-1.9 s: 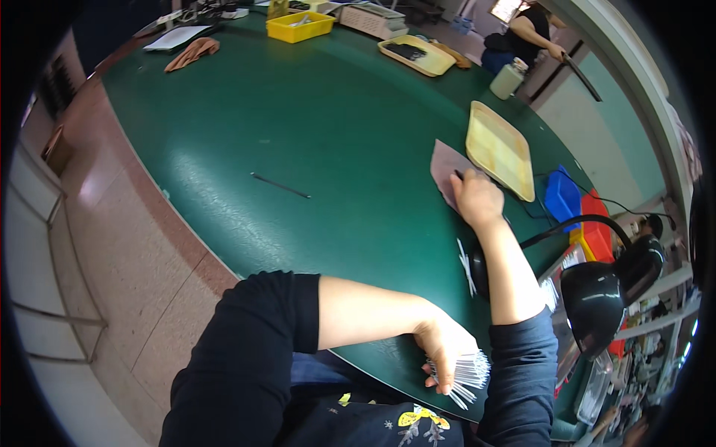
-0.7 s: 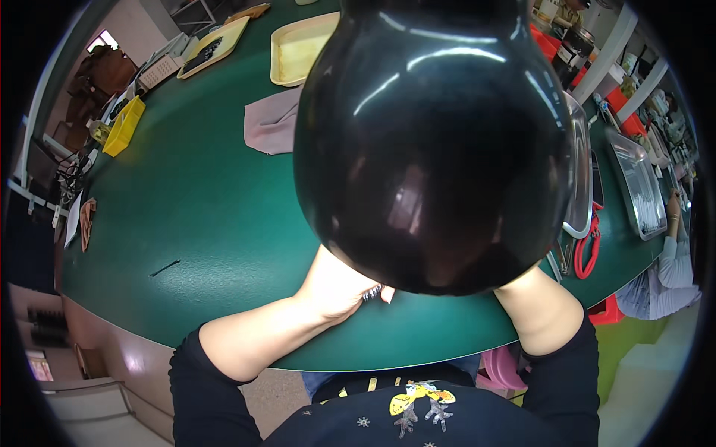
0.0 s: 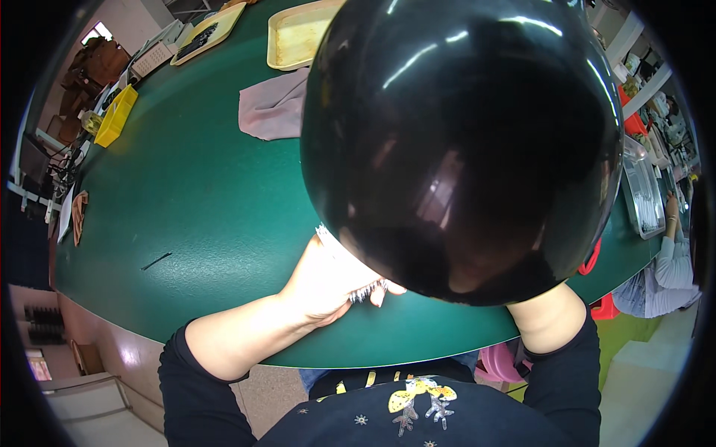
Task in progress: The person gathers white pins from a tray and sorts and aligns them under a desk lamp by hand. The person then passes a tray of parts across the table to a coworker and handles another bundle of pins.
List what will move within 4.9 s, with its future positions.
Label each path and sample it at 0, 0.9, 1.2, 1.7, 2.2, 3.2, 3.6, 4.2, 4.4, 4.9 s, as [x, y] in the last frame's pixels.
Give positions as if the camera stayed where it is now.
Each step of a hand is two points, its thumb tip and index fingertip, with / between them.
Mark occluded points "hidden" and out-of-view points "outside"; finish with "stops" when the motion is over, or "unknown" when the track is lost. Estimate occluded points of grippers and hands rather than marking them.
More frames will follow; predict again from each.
bundle of white pins: [360, 286] [358, 297] [357, 289] [356, 297] [354, 289] [356, 275] [351, 271] [348, 278] [349, 280] [350, 269]
left hand: [386, 272]/[388, 264] [372, 290]/[367, 228] [376, 283]/[372, 261] [373, 265]/[368, 234] [371, 286]/[367, 303] [395, 284]/[390, 299] [379, 271]/[375, 268] [375, 274]/[355, 285] [378, 283]/[360, 295] [379, 273]/[366, 293]

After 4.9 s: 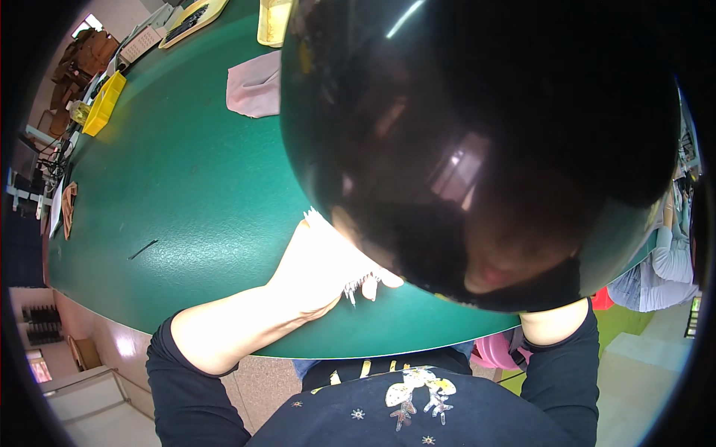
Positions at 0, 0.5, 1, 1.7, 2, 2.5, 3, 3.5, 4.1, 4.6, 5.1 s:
left hand: [375, 257]/[360, 279] [370, 256]/[349, 275] [376, 261]/[358, 272] [385, 265]/[397, 275] [381, 268]/[383, 284] [370, 259]/[360, 274] [371, 257]/[365, 273] [378, 262]/[381, 272] [381, 255]/[384, 265] [383, 259]/[395, 259] [388, 260]/[401, 260]

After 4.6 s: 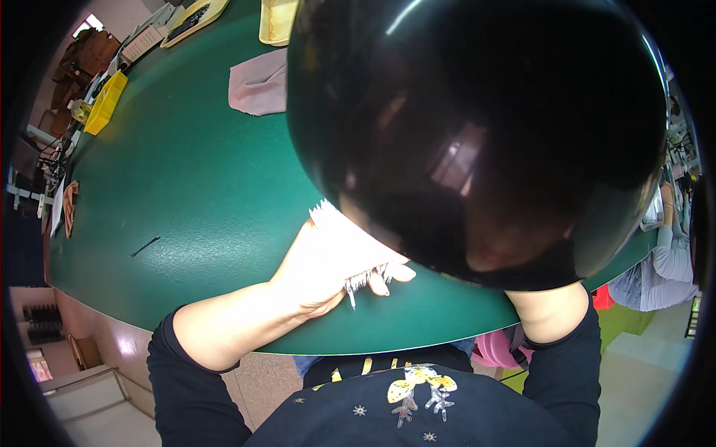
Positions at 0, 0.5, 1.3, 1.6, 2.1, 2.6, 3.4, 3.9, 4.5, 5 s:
left hand: [384, 255]/[396, 255] [389, 256]/[402, 256] [394, 251]/[413, 249] [394, 257]/[413, 258] [388, 247]/[396, 249] [387, 244]/[392, 243] [395, 251]/[399, 252] [393, 248]/[397, 249] [387, 242]/[392, 244] [388, 246]/[396, 243]
right hand: [430, 257]/[411, 200] [435, 228]/[427, 175] [437, 208]/[431, 166] [434, 207]/[428, 168] [426, 231]/[416, 201] [417, 258]/[400, 227] [432, 223]/[422, 191] [430, 227]/[420, 207] [423, 227]/[413, 197] [412, 222]/[403, 188]

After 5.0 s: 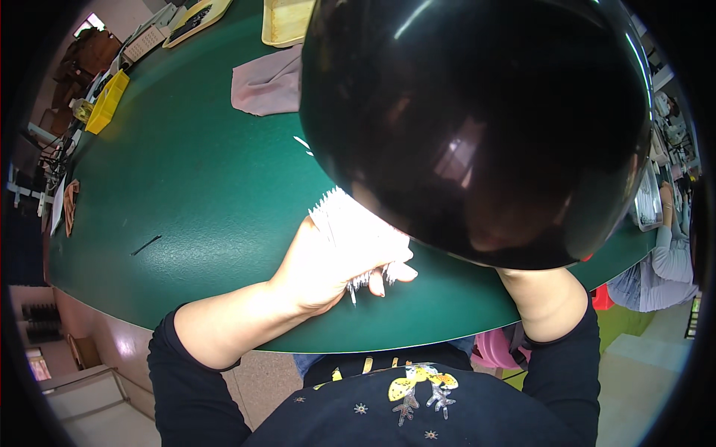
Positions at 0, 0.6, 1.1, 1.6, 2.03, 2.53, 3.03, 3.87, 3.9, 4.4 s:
bundle of white pins: [354, 230] [352, 231] [334, 232] [355, 222] [381, 220] [407, 244] [363, 246] [346, 253] [348, 252] [353, 250]
left hand: [391, 245]/[398, 242] [391, 247]/[398, 244] [352, 231]/[356, 220] [370, 231]/[365, 213] [411, 236]/[421, 218] [433, 261]/[432, 248] [399, 258]/[398, 257] [385, 264]/[374, 264] stops
right hand: [414, 221]/[405, 188] [402, 224]/[392, 198] [366, 211]/[361, 211] [386, 201]/[382, 203] [421, 203]/[408, 203] [453, 147]/[452, 156] [408, 175]/[407, 184] [355, 192]/[367, 209] [346, 194]/[360, 209] [353, 200]/[363, 216]

